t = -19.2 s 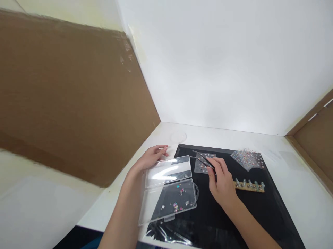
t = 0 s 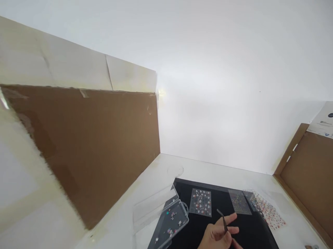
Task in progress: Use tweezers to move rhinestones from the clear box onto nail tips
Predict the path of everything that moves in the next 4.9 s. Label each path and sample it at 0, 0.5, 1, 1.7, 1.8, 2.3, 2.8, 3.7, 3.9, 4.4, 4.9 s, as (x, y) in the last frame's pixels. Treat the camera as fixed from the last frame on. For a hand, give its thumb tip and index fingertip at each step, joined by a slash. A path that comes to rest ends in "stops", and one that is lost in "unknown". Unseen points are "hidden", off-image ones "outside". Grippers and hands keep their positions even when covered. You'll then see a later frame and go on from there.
clear plastic hinged box: (161, 218) (161, 218) (167, 216) (186, 240) (196, 243) (207, 242) stops
black curved tweezers: (224, 223) (232, 193) (228, 200) (230, 197) (231, 198) (229, 203) (229, 202) (220, 210) (219, 213) (218, 216) (217, 240)
small silver rhinestone: hidden hidden (161, 234) outside outside outside stops
left hand: (230, 235)/(241, 240) (201, 231)/(207, 208) (145, 247)/(140, 219) outside/(151, 231) outside/(162, 231) outside/(182, 234) outside/(183, 233) outside/(183, 233) outside/(184, 233) stops

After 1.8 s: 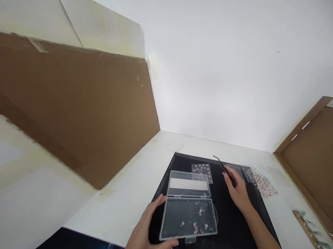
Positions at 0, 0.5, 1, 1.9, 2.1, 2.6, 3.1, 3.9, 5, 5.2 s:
clear plastic hinged box: (189, 205) (199, 205) stops
black curved tweezers: (226, 172) (224, 175) (223, 175) (215, 181) (213, 183) (211, 186) (209, 204) (208, 204) (204, 204) (204, 199)
small silver rhinestone: (183, 223) (192, 221) (191, 221) (191, 221) (191, 221) (191, 221) (191, 221) (191, 221) (193, 214) (192, 208)
left hand: (171, 230)/(158, 195) (181, 228)/(178, 198) (181, 228)/(178, 197) (181, 228)/(178, 197) (183, 228)/(179, 197) stops
right hand: (224, 174)/(222, 167) (223, 176)/(219, 172) (224, 176)/(220, 173) (222, 180)/(215, 179) (220, 182)/(214, 179) (219, 183)/(212, 180) (218, 191)/(210, 198) (220, 194)/(208, 199) (219, 195)/(204, 196) (220, 193)/(204, 191)

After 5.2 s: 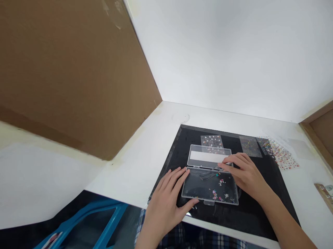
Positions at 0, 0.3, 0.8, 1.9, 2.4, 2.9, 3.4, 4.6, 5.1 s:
black curved tweezers: (215, 172) (215, 171) (215, 168) (215, 168) (218, 170) (217, 171) (219, 170) (220, 163) (220, 165)
small silver rhinestone: (202, 178) (203, 178) (202, 174) (201, 172) (201, 172) (202, 170) hidden hidden hidden
left hand: (195, 196)/(190, 168) (195, 195)/(190, 169) (196, 196)/(190, 169) (196, 196)/(191, 169) (195, 195)/(190, 169) (196, 196)/(191, 168) (198, 196)/(192, 168) (198, 196)/(192, 169) (197, 195)/(191, 182)
right hand: (233, 167)/(216, 165) (234, 166)/(217, 165) (234, 165)/(217, 162) (233, 165)/(218, 164) (229, 169)/(218, 168) (229, 172)/(219, 169) (232, 172)/(220, 171) (231, 166)/(223, 162) (232, 165)/(224, 163)

